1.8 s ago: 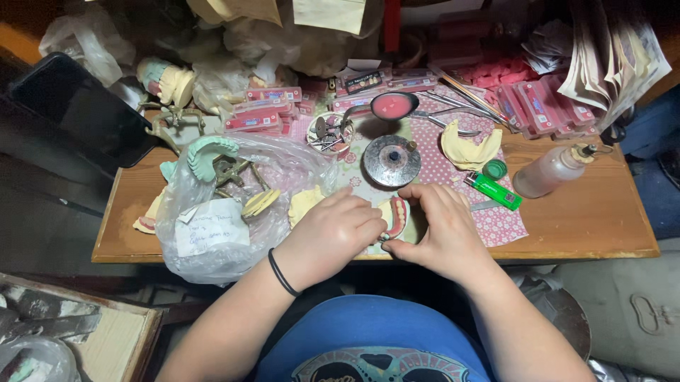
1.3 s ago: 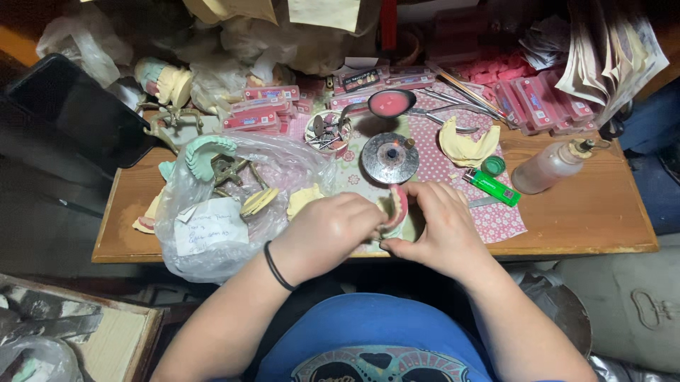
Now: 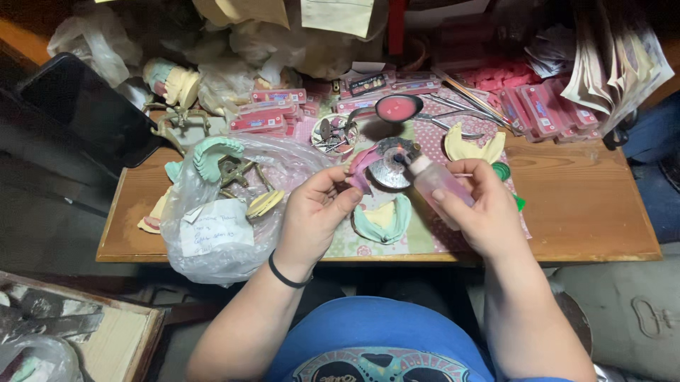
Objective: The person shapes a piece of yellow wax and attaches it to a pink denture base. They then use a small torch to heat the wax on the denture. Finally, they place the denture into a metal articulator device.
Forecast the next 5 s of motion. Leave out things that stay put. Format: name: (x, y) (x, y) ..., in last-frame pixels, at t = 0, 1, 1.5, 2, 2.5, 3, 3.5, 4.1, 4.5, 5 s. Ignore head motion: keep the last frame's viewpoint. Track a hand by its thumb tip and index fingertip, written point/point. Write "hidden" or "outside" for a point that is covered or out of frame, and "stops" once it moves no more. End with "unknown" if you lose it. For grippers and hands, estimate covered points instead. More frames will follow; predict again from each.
pink wax denture: (361, 168) (356, 167) (355, 166) (368, 176) (369, 177) (369, 177) (372, 182) (362, 179) (357, 175) (357, 176)
plastic bottle torch: (439, 189) (434, 187) (440, 182) (424, 202) (427, 205) (427, 205) (428, 204) (433, 193) (427, 195) (426, 197)
left hand: (358, 192)/(357, 173) (352, 188)/(353, 167) (350, 188)/(351, 167) (355, 196)/(360, 170) (356, 198)/(363, 171) (355, 196)/(362, 170) (356, 198)/(366, 174) (347, 195)/(358, 175) stops
right hand: (440, 194)/(452, 168) (436, 189)/(445, 172) (437, 190)/(454, 158) (412, 227)/(433, 182) (416, 226)/(433, 185) (417, 224)/(436, 185) (416, 225)/(436, 182) (423, 212)/(443, 170) (431, 191)/(436, 177) (431, 194)/(438, 180)

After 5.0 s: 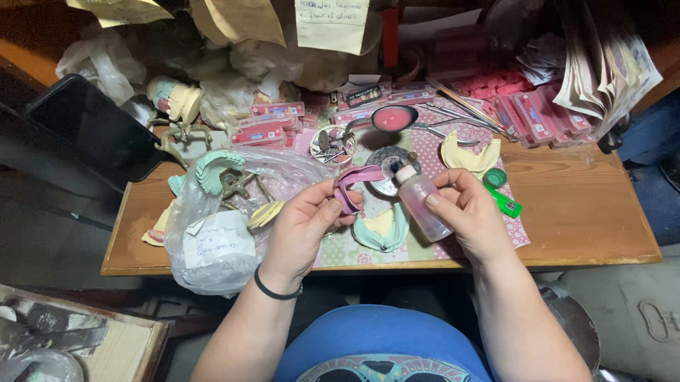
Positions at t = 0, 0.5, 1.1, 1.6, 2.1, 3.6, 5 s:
pink wax denture: (354, 184) (354, 183) (353, 183) (356, 185) (369, 193) (373, 193) (358, 193)
plastic bottle torch: (423, 203) (423, 203) (424, 203) (429, 206) (424, 212) (428, 215) (546, 181)
left hand: (340, 200)/(348, 179) (340, 200)/(348, 179) (340, 200)/(348, 179) (342, 200)/(350, 178) (354, 209)/(364, 185) (357, 209)/(366, 184) (344, 215)/(352, 199)
right hand: (427, 200)/(434, 186) (427, 202)/(434, 186) (429, 201)/(435, 186) (429, 228)/(440, 178) (412, 238)/(428, 192) (418, 226)/(431, 194) (536, 194)/(567, 172)

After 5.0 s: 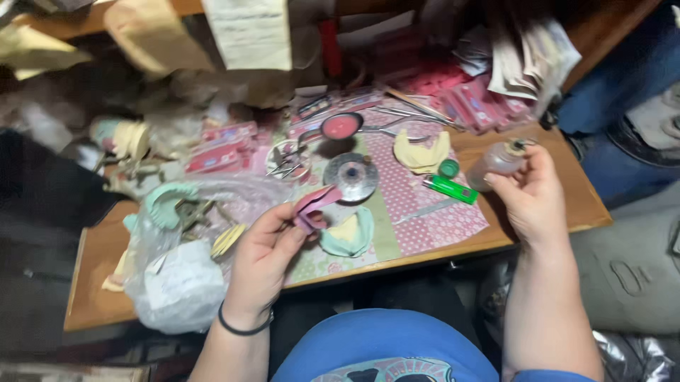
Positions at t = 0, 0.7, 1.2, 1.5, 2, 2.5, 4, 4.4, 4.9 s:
pink wax denture: (314, 205) (301, 201) (339, 223) (355, 230) (358, 223) (359, 222) (361, 293) (359, 288) (362, 281)
green and yellow lower jaw cast: (346, 233) (346, 233) (346, 233) (349, 234) (350, 231) (351, 232) (348, 280) (348, 276) (352, 268)
left hand: (303, 229)/(310, 211) (297, 235)/(295, 215) (331, 250)/(334, 236) (348, 247)/(348, 239) (349, 254)/(346, 240) (351, 252)/(342, 243) (365, 271)/(366, 230) (362, 267)/(365, 229) (358, 245)/(363, 223)
right hand: (488, 178)/(512, 153) (477, 213)/(453, 206) (348, 265)/(361, 206) (350, 265)/(356, 208) (361, 249)/(357, 235) (360, 246)/(357, 237) (379, 278)/(391, 238) (379, 273)/(390, 240) (380, 263)/(376, 243)

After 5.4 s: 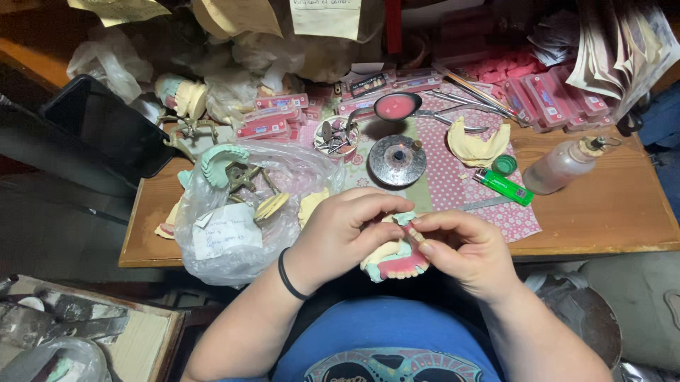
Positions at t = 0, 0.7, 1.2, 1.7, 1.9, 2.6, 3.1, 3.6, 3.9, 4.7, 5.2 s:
pink wax denture: (404, 263) (411, 220) (401, 223) (407, 221) (412, 219) (390, 226) (391, 232) (384, 223) stops
green and yellow lower jaw cast: (390, 249) (400, 206) (396, 211) (403, 205) (401, 207) (384, 213) (383, 222) (376, 218) stops
black ladle of pink wax: (396, 106) (396, 106) (396, 106) (396, 106) (396, 106) (396, 106) (395, 109) (394, 127) (397, 137) stops
left hand: (404, 228)/(411, 204) (402, 239)/(399, 224) (391, 246)/(385, 201) (392, 233)/(389, 210) (404, 238)/(401, 226) (374, 230)/(369, 188) (380, 236)/(375, 203) (368, 222)/(355, 187) (352, 202)/(339, 162) (348, 172)/(340, 130) (351, 177)/(340, 134)
right hand: (424, 247)/(421, 227) (413, 215)/(441, 188) (417, 217)/(451, 194) (421, 213)/(454, 192) (411, 218)/(444, 192) (408, 221)/(414, 188) (431, 128)/(417, 99) (434, 148)/(429, 128) (407, 197)/(418, 135) (401, 190)/(417, 140) (397, 191)/(416, 144)

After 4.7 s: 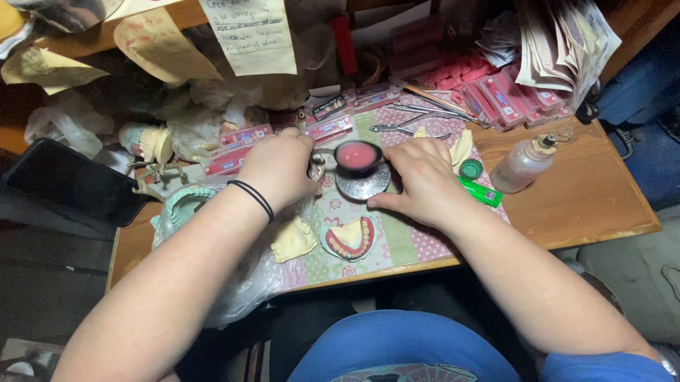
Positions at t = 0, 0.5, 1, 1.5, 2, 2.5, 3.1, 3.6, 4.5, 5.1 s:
metal articulator with green teeth cast: (189, 205) (189, 205) (189, 205) (189, 205) (189, 205) (189, 205) (198, 228) (190, 232) (182, 229) (194, 235)
left hand: (317, 194)/(305, 154) (321, 199)/(306, 158) (322, 202)/(305, 146) (333, 255)/(329, 220) (349, 314)/(346, 293) (194, 250)/(191, 247) (201, 207)/(177, 199) (196, 202)/(169, 188) (179, 189)/(175, 187) (221, 233)/(188, 181)
right hand: (371, 205)/(381, 154) (368, 206)/(380, 158) (374, 201)/(386, 157) (426, 172)/(431, 142) (435, 167)/(439, 155) (425, 182)/(415, 180) (294, 274)/(278, 255) (257, 241)/(244, 238) (241, 253)/(242, 241) (252, 253)/(253, 246)

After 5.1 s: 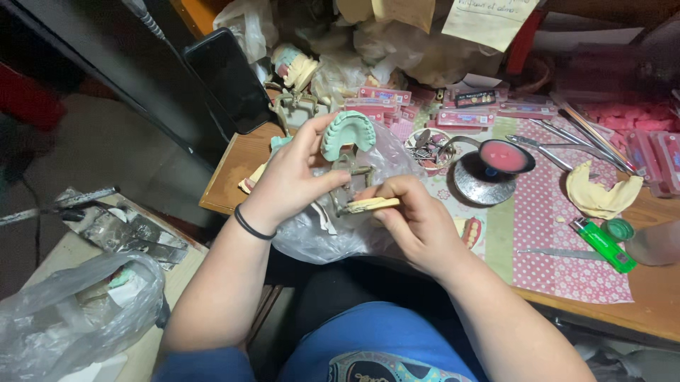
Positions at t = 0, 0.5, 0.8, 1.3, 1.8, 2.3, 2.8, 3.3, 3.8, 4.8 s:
metal articulator with green teeth cast: (353, 170) (363, 165) (367, 166) (368, 168) (361, 167) (338, 188) (344, 152) (363, 131) (366, 134) (546, 266)
clear plastic bag: (342, 202) (333, 202) (330, 202) (331, 199) (341, 208) (350, 198) (339, 216) (329, 211) stops
left hand: (350, 177)/(340, 118) (334, 177)/(328, 167) (330, 167)/(327, 162) (318, 147)/(324, 146) (320, 174)/(328, 175) (338, 164)/(333, 158) (340, 182)/(348, 177) (327, 190)/(335, 173) (330, 174)/(321, 183) (353, 196)/(349, 173)
right hand: (377, 208)/(381, 202) (403, 197)/(410, 186) (401, 193)/(409, 184) (398, 190)/(406, 180) (396, 208)/(406, 196) (379, 228)/(389, 226) (375, 204)/(386, 205) (377, 183)/(394, 180) (402, 168)/(421, 159) (547, 327)/(569, 322)

